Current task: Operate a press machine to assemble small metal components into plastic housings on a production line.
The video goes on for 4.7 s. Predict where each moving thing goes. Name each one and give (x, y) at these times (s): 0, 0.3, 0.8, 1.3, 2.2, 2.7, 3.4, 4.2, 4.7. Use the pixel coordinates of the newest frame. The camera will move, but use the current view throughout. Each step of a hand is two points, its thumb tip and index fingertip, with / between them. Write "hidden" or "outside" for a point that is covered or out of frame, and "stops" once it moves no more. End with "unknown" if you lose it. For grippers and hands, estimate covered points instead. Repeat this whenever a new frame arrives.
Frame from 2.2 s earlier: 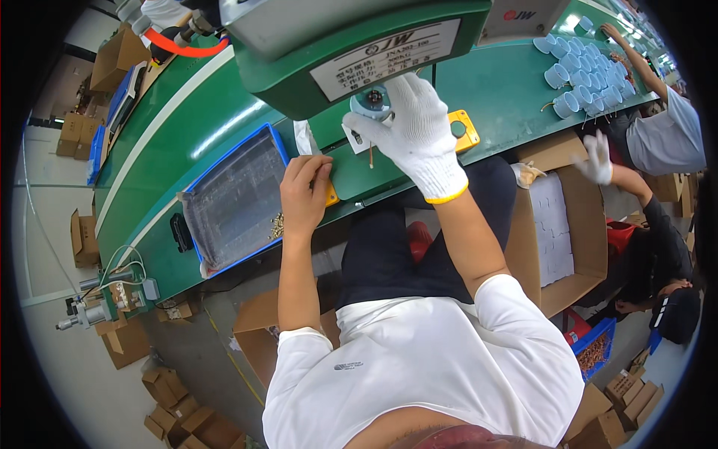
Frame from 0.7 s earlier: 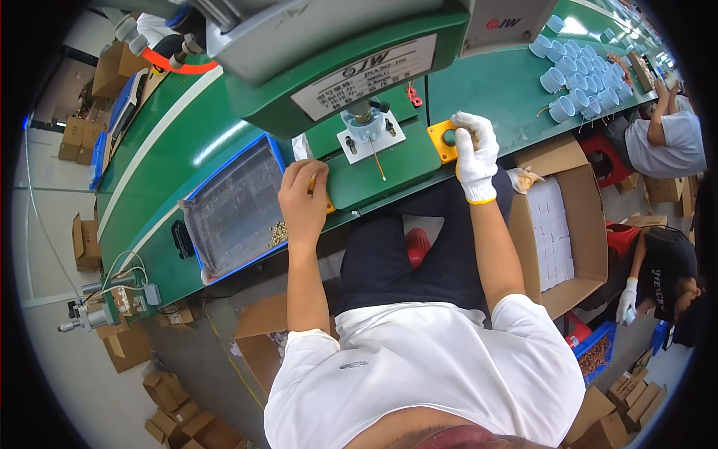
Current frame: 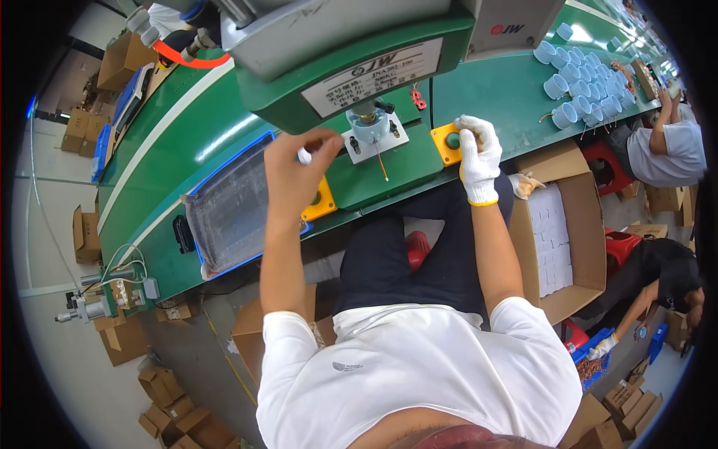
light blue plastic housing with wire: hidden hidden hidden hidden hidden hidden hidden (389, 133) (365, 121)
left hand: (334, 139)/(328, 135) (360, 110)/(348, 103) (356, 125)/(348, 109) (320, 198)/(312, 195) (299, 218)/(294, 216) (300, 215)/(295, 214) (294, 209)/(291, 207) (288, 206)/(287, 200) (290, 207)/(289, 201)
right hand: (461, 131)/(461, 119) (459, 131)/(457, 120) (461, 134)/(460, 123) (455, 138)/(452, 134) (469, 129)/(460, 123) (351, 128)/(377, 79) (444, 36)/(453, 31) (385, 149)/(409, 103) (359, 132)/(370, 93)

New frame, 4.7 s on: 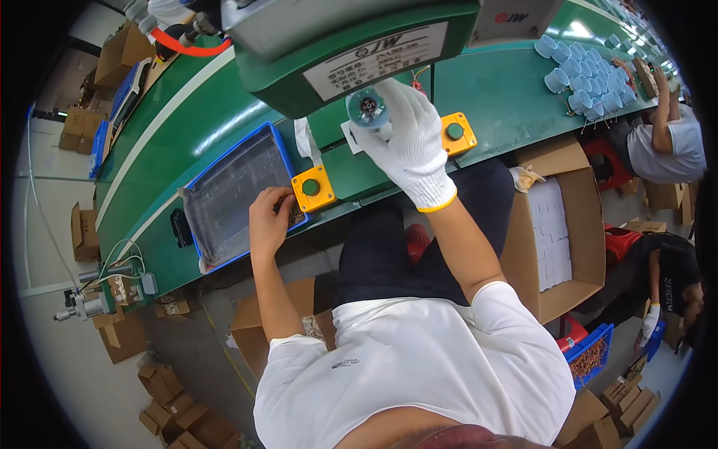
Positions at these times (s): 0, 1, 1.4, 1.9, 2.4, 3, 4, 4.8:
left hand: (290, 197)/(289, 191) (320, 190)/(315, 187) (332, 162)/(327, 159) (329, 163)/(325, 159) (354, 100)/(344, 97) (368, 100)/(358, 92) (269, 233)/(268, 225) (296, 191)/(295, 186)
right hand: (361, 119)/(374, 80) (479, 117)/(467, 112) (466, 119)/(460, 105) (460, 125)/(452, 113) (455, 120)/(450, 110) (457, 121)/(451, 111) (484, 118)/(466, 114) (434, 129)/(447, 96)

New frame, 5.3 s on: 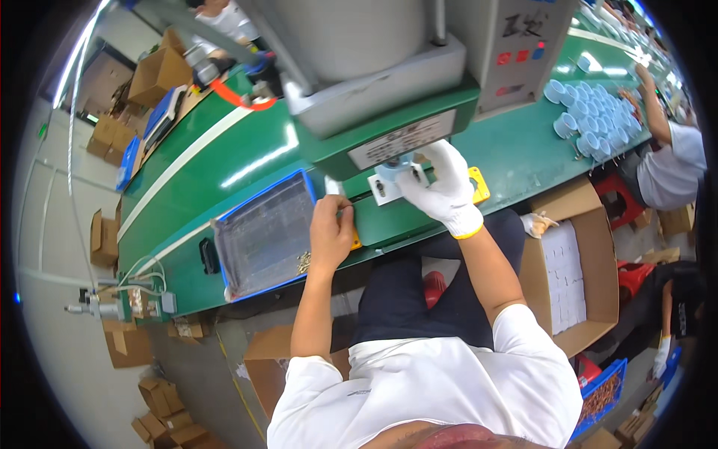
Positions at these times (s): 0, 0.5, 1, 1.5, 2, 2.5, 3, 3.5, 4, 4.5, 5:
light blue plastic housing with wire: (394, 169) (435, 161) hidden hidden hidden hidden hidden hidden hidden hidden hidden
light blue plastic housing with wire: hidden hidden hidden (490, 145) (393, 165) stops
left hand: (349, 209)/(347, 207) (347, 209)/(344, 207) (347, 208)/(345, 207) (348, 208)/(345, 205) (345, 207)/(342, 204) (349, 213)/(346, 208) (345, 235)/(343, 232) (360, 204)/(355, 207) (358, 206)/(352, 207) (377, 154)/(370, 149) (395, 161)/(387, 150)
right hand: (400, 173)/(407, 146) (426, 154)/(442, 127) (474, 96)/(484, 88) (488, 153)/(502, 135) (378, 178)/(398, 143) (415, 182)/(429, 156) (474, 183)/(473, 177) (477, 176)/(475, 161) (473, 177)/(473, 167) stops

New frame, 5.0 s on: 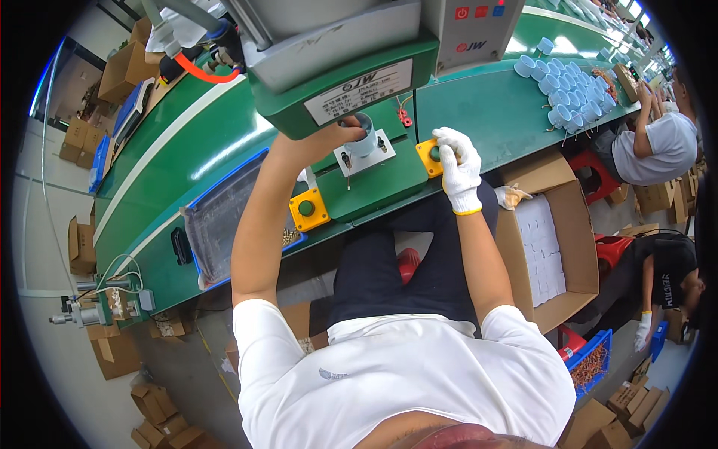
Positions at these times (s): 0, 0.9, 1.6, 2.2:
left hand: (361, 133)/(352, 124) (266, 225)/(264, 215) (284, 207)/(285, 208) (305, 190)/(305, 187)
right hand: (442, 147)/(438, 140) (467, 143)/(452, 136) (443, 149)/(439, 142) (339, 145)/(358, 102)

